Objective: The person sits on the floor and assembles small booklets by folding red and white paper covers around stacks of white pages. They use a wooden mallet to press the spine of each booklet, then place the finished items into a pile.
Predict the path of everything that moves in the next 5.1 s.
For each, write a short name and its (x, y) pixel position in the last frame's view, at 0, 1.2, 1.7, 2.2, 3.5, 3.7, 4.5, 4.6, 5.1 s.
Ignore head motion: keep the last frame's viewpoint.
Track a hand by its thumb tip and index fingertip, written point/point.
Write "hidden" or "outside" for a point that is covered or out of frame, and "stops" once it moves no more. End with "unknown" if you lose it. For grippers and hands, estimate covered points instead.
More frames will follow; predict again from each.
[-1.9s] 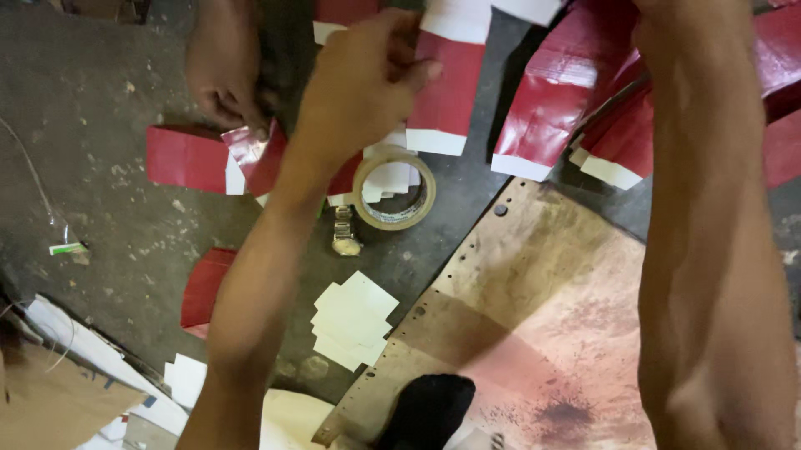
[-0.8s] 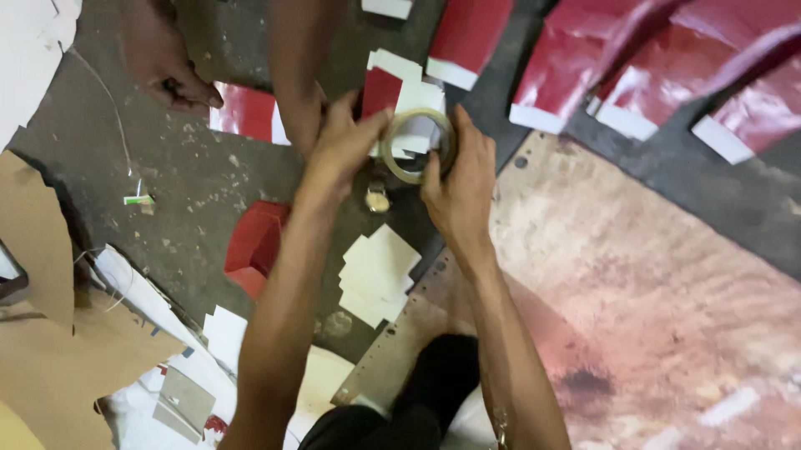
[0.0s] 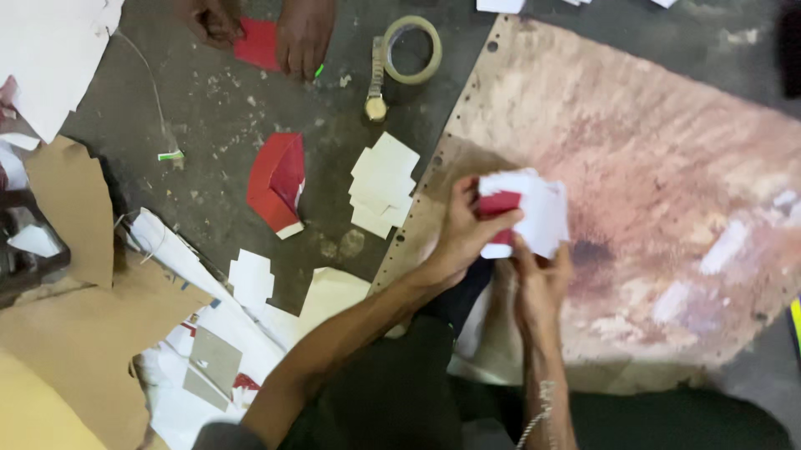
stack of red and white paper blanks: (522, 215) (551, 265) (556, 261) (587, 250) (585, 271) (591, 271) (610, 275) stops
left hand: (518, 207)/(484, 166) (539, 251)/(566, 231) (545, 247)/(558, 225) (572, 254)/(568, 227) (559, 281)/(549, 264) (552, 280)/(538, 267) (578, 280)/(581, 256) (578, 280)/(583, 255) (578, 278)/(592, 242)
right hand: (521, 236)/(533, 220) (560, 259)/(606, 245) (555, 252)/(592, 245) (561, 264)/(583, 255) (601, 290)/(609, 290) (599, 289)/(608, 291) (600, 286)/(637, 293) (603, 285)/(629, 289) (592, 287)/(643, 298)

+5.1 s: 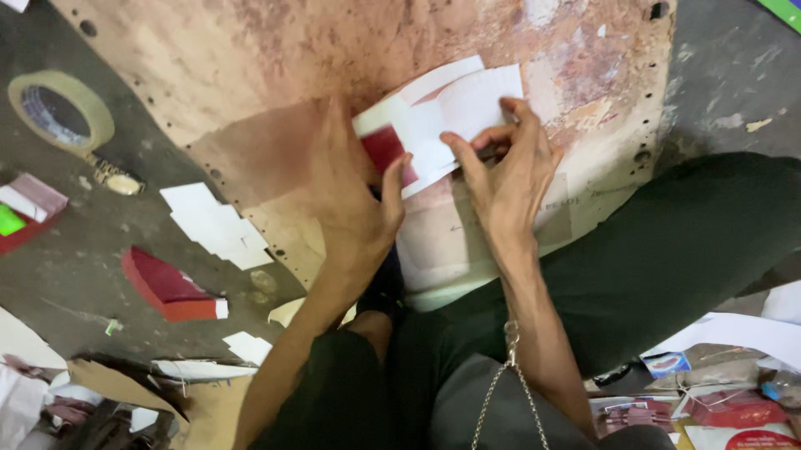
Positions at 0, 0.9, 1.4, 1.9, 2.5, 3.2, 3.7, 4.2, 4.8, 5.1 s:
stack of red and white paper blanks: (434, 122) (436, 109) (428, 108) (433, 97) (437, 109) (442, 98) (438, 112) (448, 114) (420, 83) (423, 88)
round wooden mallet with dark base: outside outside hidden hidden hidden (639, 37) (454, 171) (382, 147) (457, 56) (489, 83)
left hand: (408, 159)/(372, 122) (411, 189)/(436, 157) (419, 183)/(442, 129) (418, 168)/(446, 115) (417, 169)/(450, 116) (445, 166)/(435, 122) (444, 158)/(385, 85) (432, 169)/(386, 88) (416, 160)/(448, 113) (414, 173)/(441, 123)
right hand: (447, 141)/(505, 103) (442, 123)/(486, 50) (475, 133)/(527, 80) (465, 129)/(520, 85) outside unknown

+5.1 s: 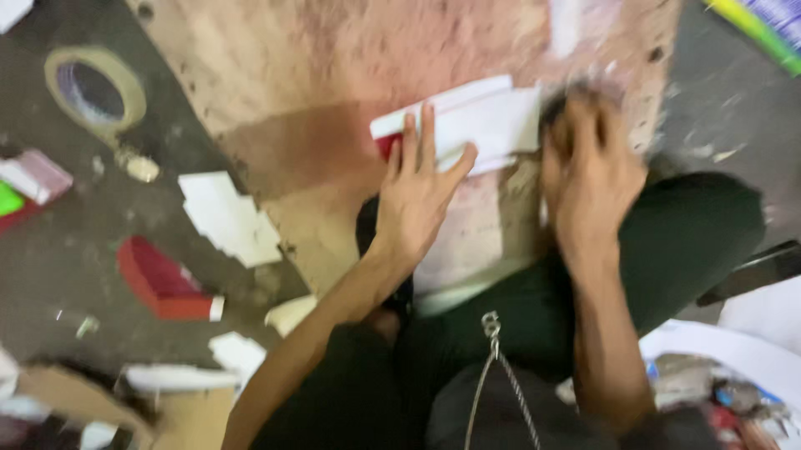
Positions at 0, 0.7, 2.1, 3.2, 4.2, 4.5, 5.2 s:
stack of red and white paper blanks: (457, 125) (479, 129) (473, 144) (487, 127) (492, 146) (490, 141) (496, 153)
round wooden mallet with dark base: (576, 119) (489, 133) (577, 192) (509, 168) (694, 66) stops
left hand: (437, 197)/(469, 156) (453, 192)/(432, 116) (443, 184)/(483, 152) (468, 190)/(444, 117) (460, 186)/(458, 163) (448, 165)/(462, 125) (340, 138)/(324, 108)
right hand: (560, 149)/(581, 112) (477, 167)/(500, 139) (544, 184)/(576, 157) (496, 189)/(534, 163) (510, 198)/(503, 141) (554, 174)/(548, 108) (494, 186)/(537, 111)

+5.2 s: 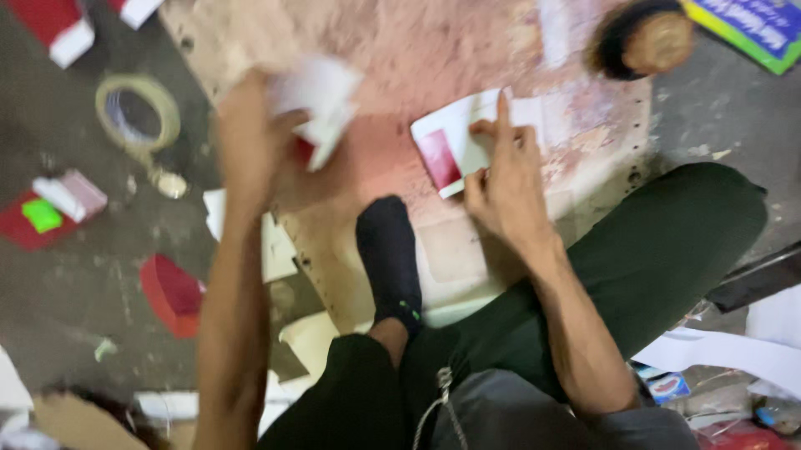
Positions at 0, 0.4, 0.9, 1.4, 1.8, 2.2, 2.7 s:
stack of red and white paper blanks: (473, 138) (491, 128) (471, 129) (425, 189) (416, 169) (411, 181) (360, 198)
smaller stack of red and white paper blanks: (313, 110) (277, 98) stops
left hand: (324, 138)/(305, 109) (464, 137)/(471, 70) (445, 134)/(450, 84) (418, 196)/(420, 170) (397, 211)/(387, 184) (390, 209)/(379, 181) (363, 221)/(358, 179)
right hand: (476, 171)/(506, 91) (467, 181)/(500, 119) (457, 205)/(519, 149) (459, 196)/(458, 194) (425, 195)/(441, 186) (408, 201)/(420, 184) (472, 255)/(460, 252)

